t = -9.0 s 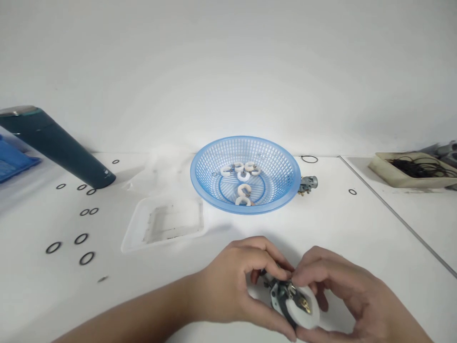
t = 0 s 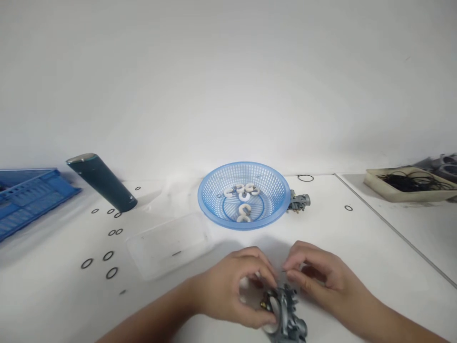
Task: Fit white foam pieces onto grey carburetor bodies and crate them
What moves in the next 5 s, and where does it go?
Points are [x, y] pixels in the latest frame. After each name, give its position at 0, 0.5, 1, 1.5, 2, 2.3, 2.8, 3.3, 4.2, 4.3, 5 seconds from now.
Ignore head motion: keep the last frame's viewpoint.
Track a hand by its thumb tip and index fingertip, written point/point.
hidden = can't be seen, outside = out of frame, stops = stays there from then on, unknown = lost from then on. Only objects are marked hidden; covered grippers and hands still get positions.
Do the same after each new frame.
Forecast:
grey carburetor body: [287, 315] [284, 314] [268, 306] [271, 291] [270, 285] [270, 284] [272, 287] [271, 283] [271, 285] [271, 287] [272, 290]
white C-shaped foam piece: [273, 313] [272, 316] [262, 306] [273, 299] [270, 294] [270, 294] [272, 297] [272, 292] [272, 296] [272, 298] [273, 303]
left hand: outside/[277, 296] outside/[273, 297] outside/[277, 290] outside/[277, 281] [266, 331]/[269, 272] [266, 329]/[262, 281] [268, 331]/[264, 285] [268, 326]/[265, 280] [267, 328]/[270, 282] [268, 330]/[269, 286] [269, 333]/[266, 293]
right hand: [286, 270]/[286, 281] [283, 281]/[284, 297] [285, 282]/[287, 294] [284, 276]/[288, 286] [284, 275]/[286, 283] [282, 274]/[286, 281] [285, 278]/[293, 286] [283, 274]/[290, 282] [285, 277]/[295, 290] [286, 278]/[298, 293] [286, 278]/[305, 294]

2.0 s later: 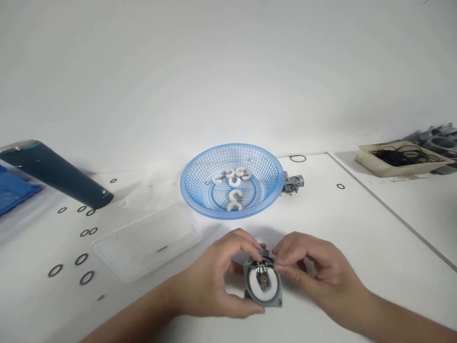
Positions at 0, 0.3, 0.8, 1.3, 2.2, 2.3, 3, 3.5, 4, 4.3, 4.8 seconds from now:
white C-shaped foam piece: [264, 285] [263, 284] [266, 287] [265, 283] [266, 287] [266, 290] [267, 294] [266, 284] stops
left hand: [260, 323]/[262, 262] [260, 321]/[254, 272] [263, 323]/[256, 276] [262, 318]/[258, 271] [261, 321]/[263, 274] [262, 323]/[262, 279] [263, 325]/[259, 286] [263, 318]/[261, 271] [262, 313]/[264, 270] [263, 312]/[267, 270] [262, 314]/[265, 275]
right hand: [278, 265]/[280, 273] [276, 264]/[280, 271] [279, 267]/[288, 276] [277, 263]/[285, 272] [279, 266]/[289, 278] [280, 267]/[292, 280] [281, 268]/[300, 281] [281, 264]/[296, 278] stops

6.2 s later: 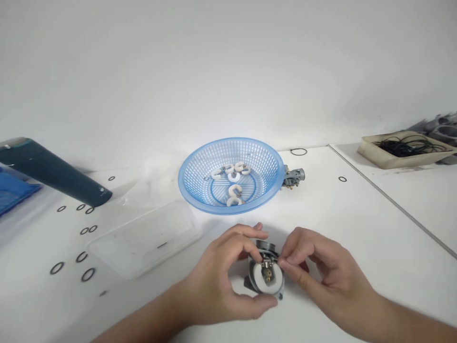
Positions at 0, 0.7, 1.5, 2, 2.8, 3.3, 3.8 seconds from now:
grey carburetor body: [266, 267] [259, 271] [261, 274] [263, 272] [264, 267] stops
white C-shaped foam piece: [268, 278] [261, 293] [264, 297] [267, 297] [269, 290] stops
left hand: [274, 313]/[261, 265] [263, 290]/[248, 282] [259, 298]/[256, 287] [262, 295]/[264, 285] [261, 291]/[270, 285] [262, 288]/[271, 286] [261, 288]/[263, 281]
right hand: [282, 259]/[293, 273] [281, 280]/[290, 295] [281, 286]/[289, 299] [285, 283]/[291, 296] [281, 277]/[292, 286] [281, 276]/[292, 282] [277, 272]/[293, 280]

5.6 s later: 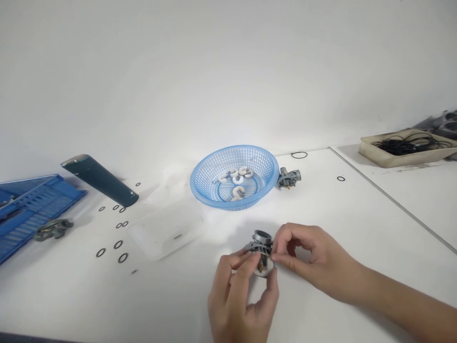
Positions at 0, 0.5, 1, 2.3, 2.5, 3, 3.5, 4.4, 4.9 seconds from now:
right hand: [270, 254]/[280, 259] [269, 250]/[275, 253] [266, 249]/[267, 256] [270, 252]/[273, 264] [267, 251]/[271, 264] [267, 251]/[272, 266] [269, 256]/[273, 263] [266, 249]/[273, 257] [266, 249]/[274, 257]

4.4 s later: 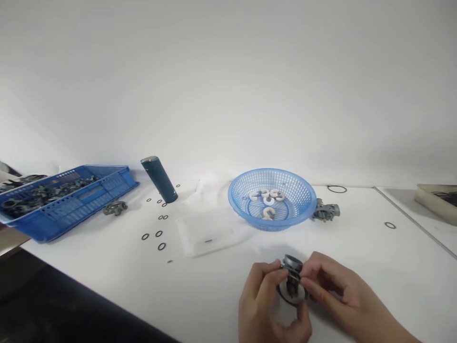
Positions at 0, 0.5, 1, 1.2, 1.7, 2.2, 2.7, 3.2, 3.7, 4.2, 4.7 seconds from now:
right hand: [300, 275]/[306, 288] [300, 274]/[307, 287] [304, 273]/[304, 283] [303, 274]/[304, 285] [301, 274]/[305, 288] [301, 274]/[304, 287] [306, 273]/[305, 280] [308, 273]/[305, 273] [307, 275]/[305, 279] [307, 274]/[307, 280] [305, 274]/[308, 282]

